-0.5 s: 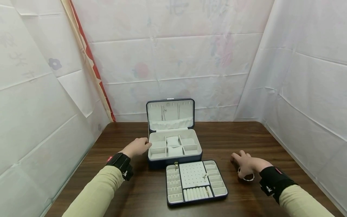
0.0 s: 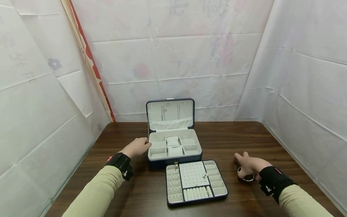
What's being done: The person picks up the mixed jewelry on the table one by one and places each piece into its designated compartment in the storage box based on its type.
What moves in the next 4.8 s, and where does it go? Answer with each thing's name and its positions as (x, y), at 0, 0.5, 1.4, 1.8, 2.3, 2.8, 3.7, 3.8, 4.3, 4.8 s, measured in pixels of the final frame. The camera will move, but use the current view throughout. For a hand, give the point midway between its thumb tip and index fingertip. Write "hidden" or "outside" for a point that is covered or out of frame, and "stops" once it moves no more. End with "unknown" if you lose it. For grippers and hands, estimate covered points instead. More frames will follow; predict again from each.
silver bangle bracelet: (246, 174) (245, 172) (244, 170) (243, 167) (241, 164) (235, 156) (218, 141) (217, 140) (208, 137) hidden
right hand: (236, 169) (234, 170) (236, 169) (234, 168) (233, 161) (229, 153) (214, 139) (212, 137) (205, 135) unknown

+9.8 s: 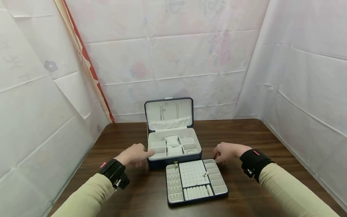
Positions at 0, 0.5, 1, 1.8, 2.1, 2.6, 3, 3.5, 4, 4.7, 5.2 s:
navy jewelry tray with white compartments: (196, 181) (196, 181) (196, 181) (196, 181) (195, 181) (199, 182) (204, 182) (208, 182) (209, 179) (210, 172) (207, 163)
left hand: (144, 158) (152, 175) (161, 186) (162, 188) (161, 188) (165, 189) (168, 190) (173, 190) (175, 187) (176, 177) (173, 167)
right hand: (210, 162) (209, 163) (209, 165) (207, 164) (207, 164) (210, 164) (213, 164) (218, 164) (218, 161) (220, 154) (218, 147)

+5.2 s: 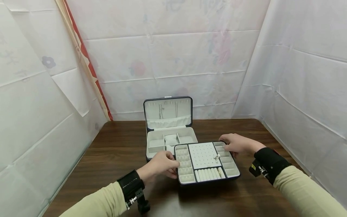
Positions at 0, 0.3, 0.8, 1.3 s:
navy jewelry tray with white compartments: (206, 163) (204, 161) (200, 156) hidden
left hand: (172, 166) (171, 163) (168, 160) unknown
right hand: (217, 146) (215, 144) (213, 138) unknown

